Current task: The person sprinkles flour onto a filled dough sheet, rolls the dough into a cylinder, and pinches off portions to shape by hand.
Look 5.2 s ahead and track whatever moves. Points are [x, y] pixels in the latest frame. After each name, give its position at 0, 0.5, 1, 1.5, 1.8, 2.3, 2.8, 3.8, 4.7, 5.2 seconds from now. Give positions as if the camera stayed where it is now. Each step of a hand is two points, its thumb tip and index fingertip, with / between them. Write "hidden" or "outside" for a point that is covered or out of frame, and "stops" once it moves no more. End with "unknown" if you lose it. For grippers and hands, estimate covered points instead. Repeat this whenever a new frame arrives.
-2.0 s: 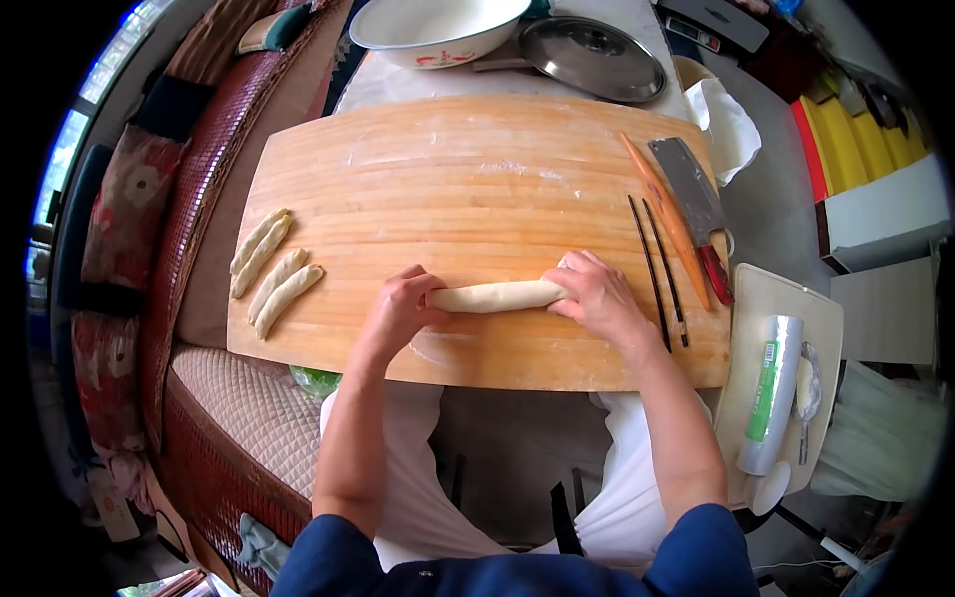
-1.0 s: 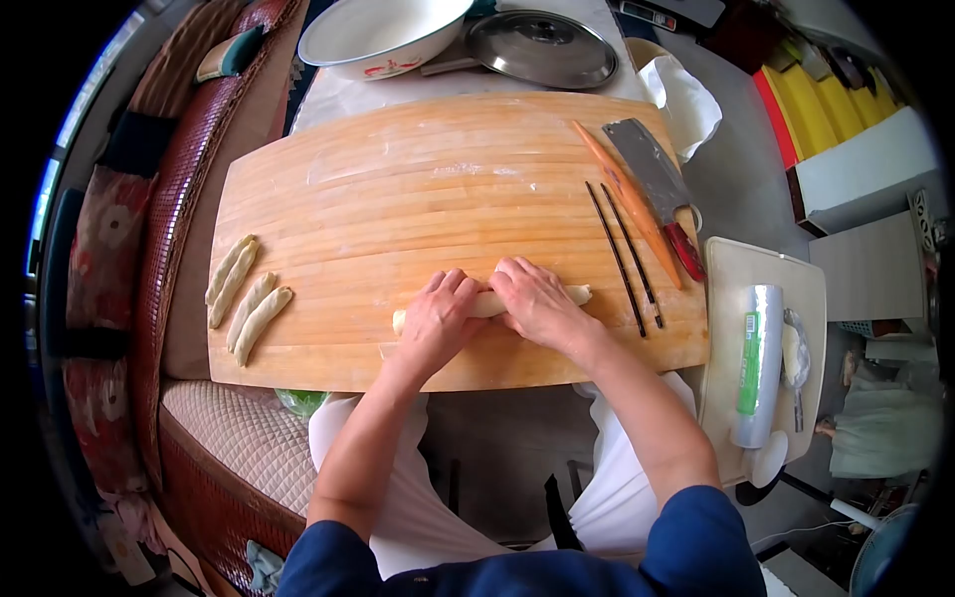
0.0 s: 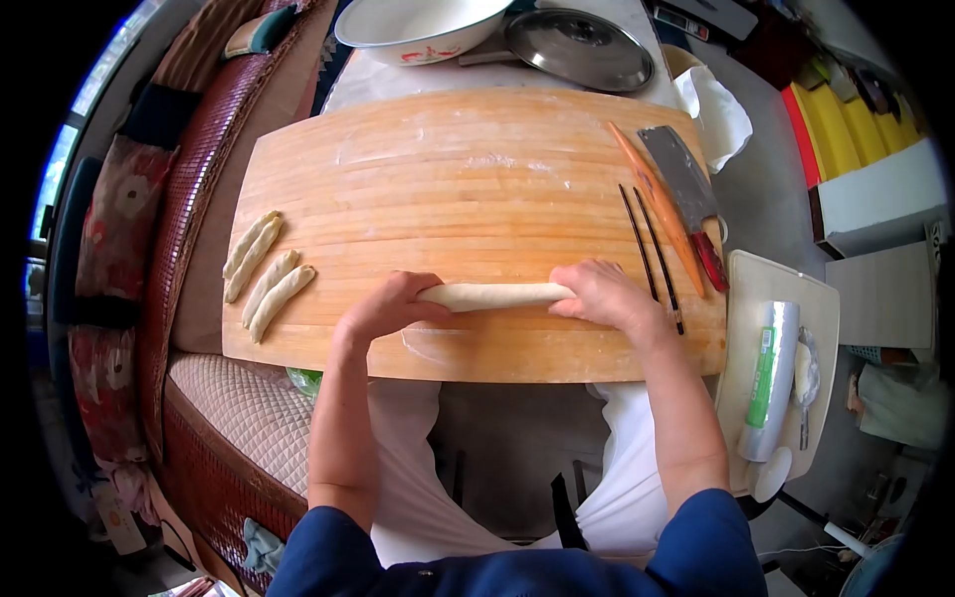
rolled dough log: [495, 296] [495, 280] [489, 279] [493, 276] [495, 275] [495, 267] [496, 266] [492, 277] [496, 282] [497, 286]
left hand: [444, 316]/[440, 299] [421, 297]/[422, 287] [393, 281]/[399, 269] [384, 272]/[390, 268] [393, 277]/[396, 269] [381, 275]/[385, 268] [380, 279]/[382, 272] [483, 288]/[484, 268] [487, 283]/[488, 274] [490, 288]/[489, 279]
right hand: [562, 311]/[571, 294] [577, 290]/[586, 275] [587, 274]/[576, 256] [605, 267]/[599, 251] [605, 263]/[600, 255] [608, 253]/[605, 248] [609, 258]/[606, 250] [506, 279]/[512, 265] [515, 274]/[516, 273] [517, 281]/[518, 280]

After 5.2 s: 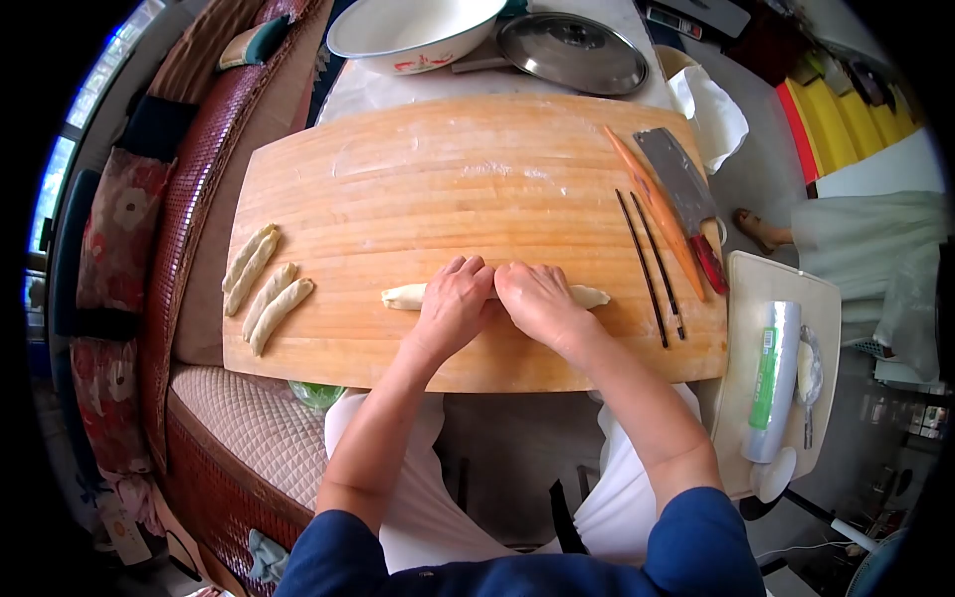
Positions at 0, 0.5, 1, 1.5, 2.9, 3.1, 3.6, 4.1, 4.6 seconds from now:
rolled dough log: [495, 296] [493, 291] [488, 291] [489, 293] [480, 290] [476, 288] [398, 277] stops
twisted dough portion: hidden hidden hidden hidden hidden hidden [565, 268] [535, 258] [536, 252]
left hand: [488, 299]/[487, 289] [492, 303]/[487, 291] [498, 307]/[493, 297] [504, 306]/[494, 303] [501, 294]/[502, 285] [497, 288]/[499, 282] [449, 245]/[458, 234] [547, 283]/[538, 248] [540, 277]/[542, 268]
right hand: [516, 291]/[516, 290] [511, 299]/[514, 298] [514, 298]/[514, 300] [518, 300]/[520, 301] [517, 306]/[524, 309] [511, 295]/[517, 309] [553, 231]/[538, 238] [543, 219]/[532, 212] [562, 206]/[536, 216]

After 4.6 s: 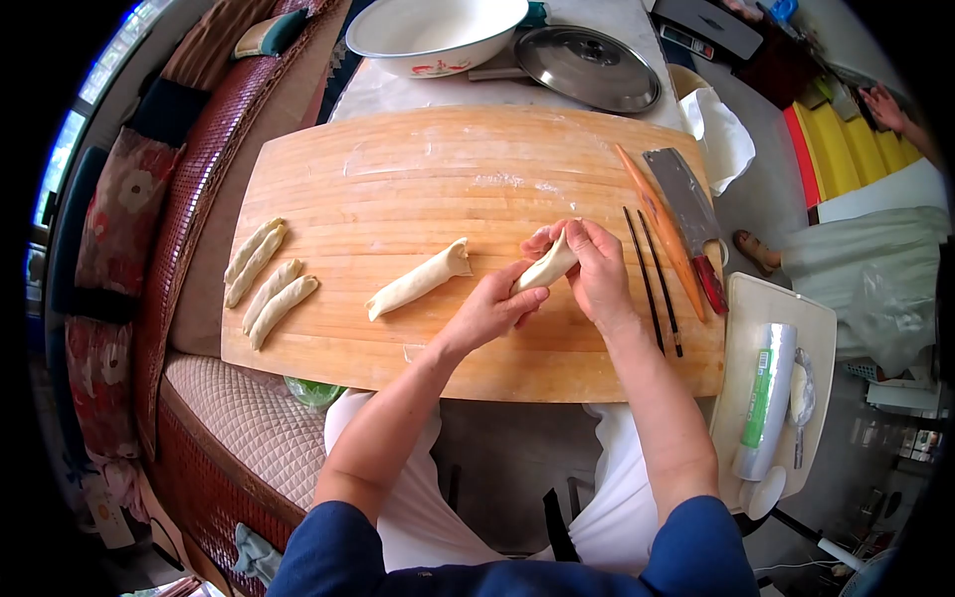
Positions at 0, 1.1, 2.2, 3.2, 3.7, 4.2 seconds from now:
twisted dough portion: [546, 266] [543, 266] [527, 261] [532, 258] [533, 264] [540, 272]
left hand: [549, 290]/[550, 281] [543, 285]/[537, 297] [504, 283]/[508, 246] [485, 250]/[491, 239] [503, 275]/[511, 240] [506, 264]/[502, 258]
right hand: [575, 222]/[548, 230] [573, 229]/[546, 218] [566, 278]/[559, 249] [569, 279]/[563, 256] stops

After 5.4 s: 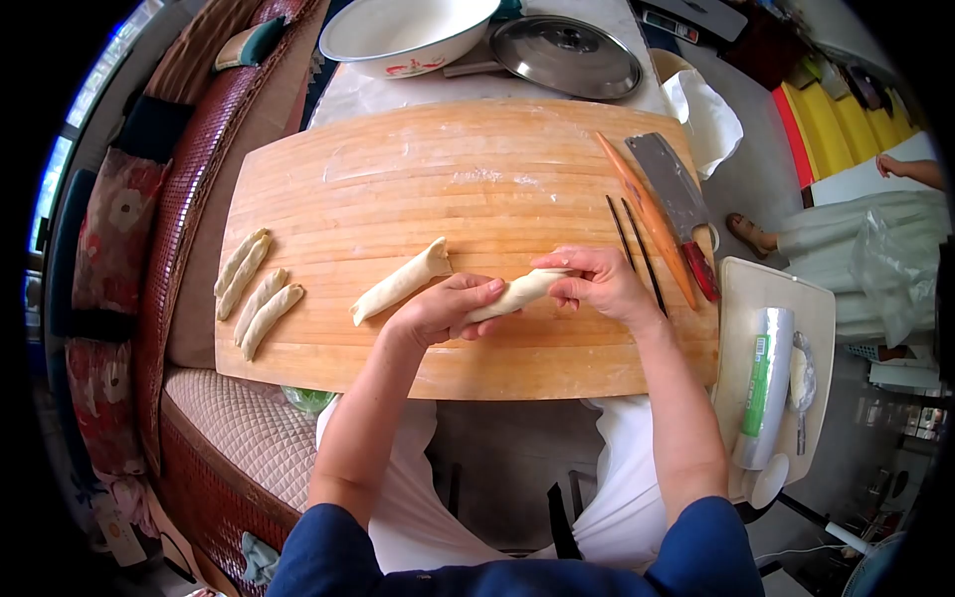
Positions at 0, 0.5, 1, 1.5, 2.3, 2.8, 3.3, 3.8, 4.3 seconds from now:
twisted dough portion: [512, 296] [506, 285] [494, 296] [494, 292] [506, 279] [521, 293] [498, 292] [499, 272] [495, 277]
left hand: [506, 284]/[512, 313] [523, 304]/[513, 284] [510, 274]/[520, 300] [501, 267]/[521, 296] [497, 268]/[514, 281] [496, 261]/[517, 278] [468, 289]/[482, 247] [461, 229]/[475, 226] [427, 241]/[479, 220]
right hand: [550, 283]/[535, 267] [541, 288]/[528, 265] [551, 275]/[543, 262] [560, 265]/[554, 258] [562, 250]/[558, 253] [514, 302]/[507, 292] [525, 280]/[485, 321] [500, 297]/[500, 280] [522, 269]/[483, 296]

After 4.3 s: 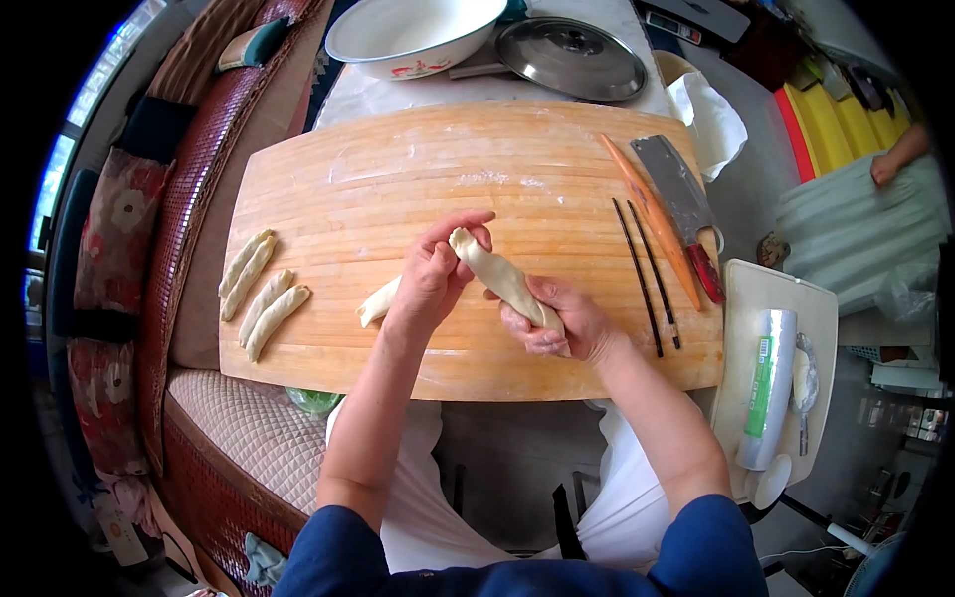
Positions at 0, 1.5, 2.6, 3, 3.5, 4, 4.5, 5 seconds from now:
twisted dough portion: [504, 279] [478, 299] [501, 267] [504, 265] [515, 281] [515, 280] [508, 276] [523, 274]
left hand: [437, 244]/[487, 223] [429, 228]/[455, 213] [487, 267]/[479, 230] [471, 249]/[470, 249] [496, 285]/[483, 271] [488, 295]/[484, 266] [469, 292]/[463, 275] [473, 276]/[469, 272]
right hand: [530, 271]/[492, 298] [508, 278]/[462, 319] [542, 264]/[518, 260] [548, 275]/[538, 253] [565, 281]/[561, 266] [575, 276]/[573, 270] [549, 290]/[545, 266] [572, 281]/[568, 261]

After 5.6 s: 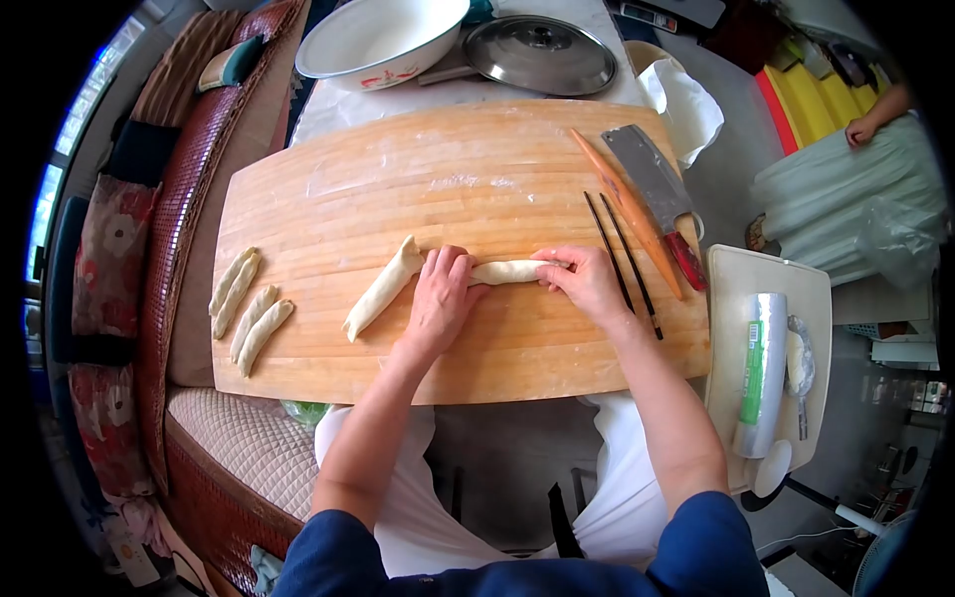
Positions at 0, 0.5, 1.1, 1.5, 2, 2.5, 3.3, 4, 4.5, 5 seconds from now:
twisted dough portion: [504, 272] [500, 280] [506, 282] [504, 282] [509, 288] [512, 290] [496, 291] stops
left hand: [484, 286]/[476, 262] [466, 276]/[478, 298] [470, 317]/[463, 301] [452, 296]/[447, 289] [470, 310]/[466, 289] [484, 323]/[480, 292] [446, 323]/[441, 304] [447, 308]/[435, 301] stops
right hand: [537, 271]/[536, 260] [560, 268]/[549, 256] [550, 271]/[551, 254] [557, 270]/[556, 260] [560, 275]/[556, 261] [559, 275]/[557, 268] [555, 274]/[552, 262] [552, 272]/[553, 262] [553, 273]/[551, 263] [563, 267]/[563, 257]

